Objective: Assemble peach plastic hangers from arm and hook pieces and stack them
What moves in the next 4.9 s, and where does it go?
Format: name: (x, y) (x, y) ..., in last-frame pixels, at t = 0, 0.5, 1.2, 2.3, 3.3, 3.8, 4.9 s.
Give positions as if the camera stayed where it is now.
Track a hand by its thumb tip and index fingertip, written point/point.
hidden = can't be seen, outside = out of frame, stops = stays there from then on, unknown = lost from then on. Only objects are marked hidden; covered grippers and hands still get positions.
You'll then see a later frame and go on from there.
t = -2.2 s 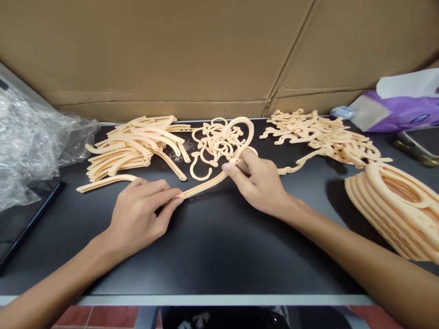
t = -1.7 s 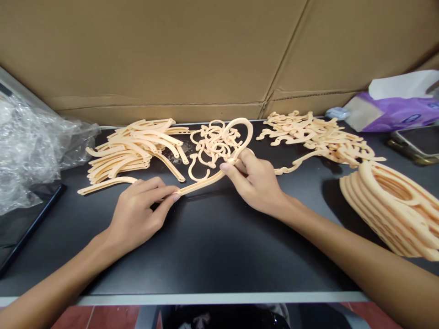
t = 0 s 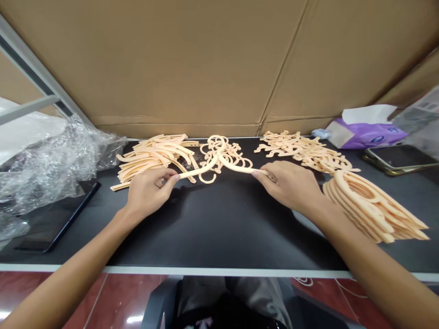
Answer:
peach folding hanger: (218, 157) (219, 167) (221, 172) (221, 172) (219, 156) (214, 152) (262, 141)
left hand: (176, 176)/(176, 177) (180, 183)/(178, 186) (206, 230)/(211, 206) (211, 242)/(214, 210) (207, 171)/(201, 174) (204, 170)/(202, 173) (187, 147)/(174, 143)
right hand: (256, 172)/(264, 180) (255, 179)/(264, 187) (244, 214)/(243, 202) (239, 239)/(240, 203) (242, 240)/(242, 204) (297, 158)/(286, 151) (264, 168)/(284, 189)

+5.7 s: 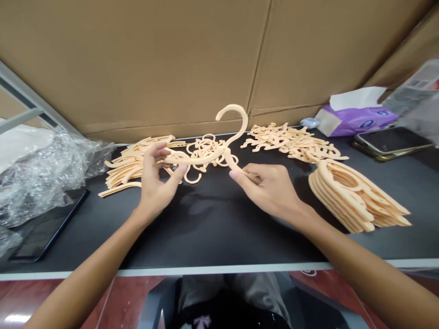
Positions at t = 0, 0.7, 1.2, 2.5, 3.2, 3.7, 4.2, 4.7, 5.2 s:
peach folding hanger: (224, 149) (210, 156) (204, 155) (217, 183) (211, 187) (210, 194) (217, 197) stops
left hand: (184, 166)/(172, 146) (190, 165)/(193, 168) (184, 162)/(187, 166) (202, 180)/(205, 185) (211, 183)/(203, 193) (207, 191)/(211, 181) (213, 203)/(213, 185) (216, 206)/(214, 188) (217, 207)/(214, 187)
right hand: (233, 173)/(255, 189) (226, 186)/(226, 181) (232, 177)/(230, 171) (232, 171)/(232, 171) (219, 190)/(221, 187) (218, 202)/(221, 197) (232, 189)/(239, 191) (314, 161)/(312, 164) (314, 169)/(321, 163)

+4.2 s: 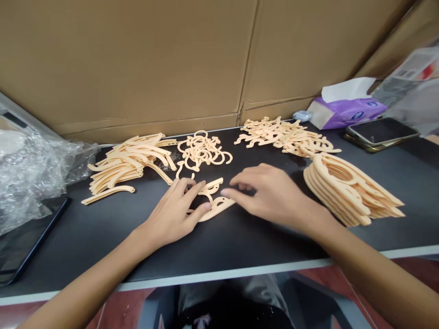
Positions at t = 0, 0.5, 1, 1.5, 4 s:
stack of folded peach hangers: (348, 188) (348, 190) (350, 190) (351, 190) (372, 182)
left hand: (208, 206)/(207, 186) (211, 209)/(208, 188) (212, 209)/(209, 188) (212, 209)/(208, 188) (216, 226)/(211, 188)
right hand: (227, 190)/(234, 191) (309, 156)/(307, 159) (309, 164)/(315, 158) (306, 173)/(316, 156) (331, 178)/(338, 138)

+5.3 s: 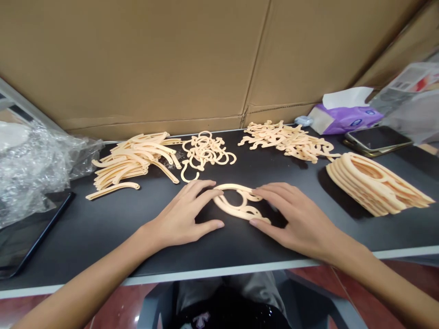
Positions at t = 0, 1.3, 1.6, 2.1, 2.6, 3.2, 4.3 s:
peach folding hanger: (239, 201) (320, 192) (320, 192) (320, 192) (320, 192) (320, 192) (315, 186)
stack of folded peach hangers: (373, 184) (370, 184) (368, 185) (366, 184) (362, 183) (357, 181) (377, 185)
right hand: (256, 217)/(254, 195) (367, 167)/(382, 155) (353, 177)/(380, 156) (349, 182)/(379, 159) (341, 186)/(372, 158) (341, 184)/(368, 156) (310, 200)/(305, 188)

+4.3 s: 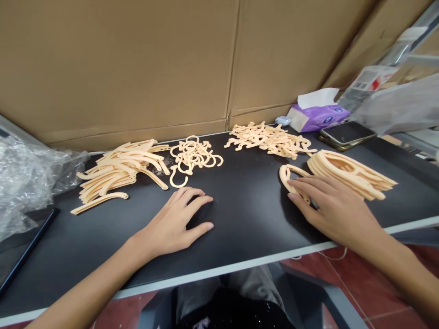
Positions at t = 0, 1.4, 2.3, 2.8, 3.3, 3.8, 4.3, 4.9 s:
peach folding hanger: (295, 181) (308, 186) stops
peach hook piece: (178, 178) (184, 182) (205, 201) (201, 175) (186, 185) (168, 170) (182, 178) (186, 183)
peach curved hanger arm piece: (154, 177) (154, 177) (156, 179) (193, 185) (190, 180) (199, 187) (205, 188) (206, 182)
left hand: (209, 223)/(212, 203) (193, 202)/(198, 194) (157, 187)/(167, 185) (191, 201)/(204, 196) (191, 192)/(191, 199) (172, 172)/(172, 181) (184, 180)/(182, 186) (193, 194)/(190, 195)
right hand: (292, 194)/(287, 184) (213, 176)/(209, 172) (205, 193)/(204, 195) (207, 182)/(202, 185) (200, 199)/(196, 197) (202, 195)/(211, 199) (209, 187)/(210, 190) (210, 183)/(209, 184)

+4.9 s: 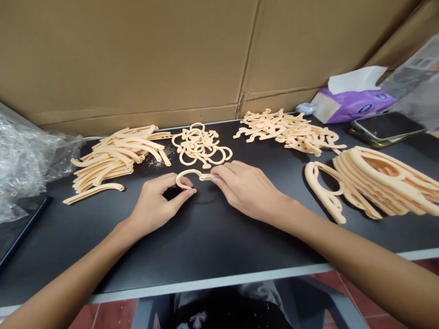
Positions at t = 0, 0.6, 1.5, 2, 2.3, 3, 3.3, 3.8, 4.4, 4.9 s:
peach hook piece: (186, 179) (176, 179) (184, 203) (185, 200) (188, 196) (181, 171) (179, 173) (185, 182) (188, 203) (188, 204)
peach curved hanger arm piece: (210, 177) (211, 173) (214, 180) (211, 192) (211, 192) (212, 191) (209, 189) (210, 191) (224, 185) (224, 187)
left hand: (194, 191)/(191, 191) (191, 184)/(190, 183) (193, 194)/(196, 192) (194, 197)/(196, 196) (198, 198)/(199, 198) (192, 193)/(192, 184) (194, 191)/(193, 190) (197, 197)/(193, 194) (196, 201)/(202, 202) (199, 204)/(203, 205)
right hand: (214, 179)/(213, 180) (218, 181)/(207, 170) (229, 183)/(215, 182) (219, 190)/(223, 193) (218, 192)/(225, 194) (215, 191)/(228, 194) (214, 190)/(221, 193) (218, 193)/(222, 195) (229, 187)/(223, 192) (229, 189)/(222, 195)

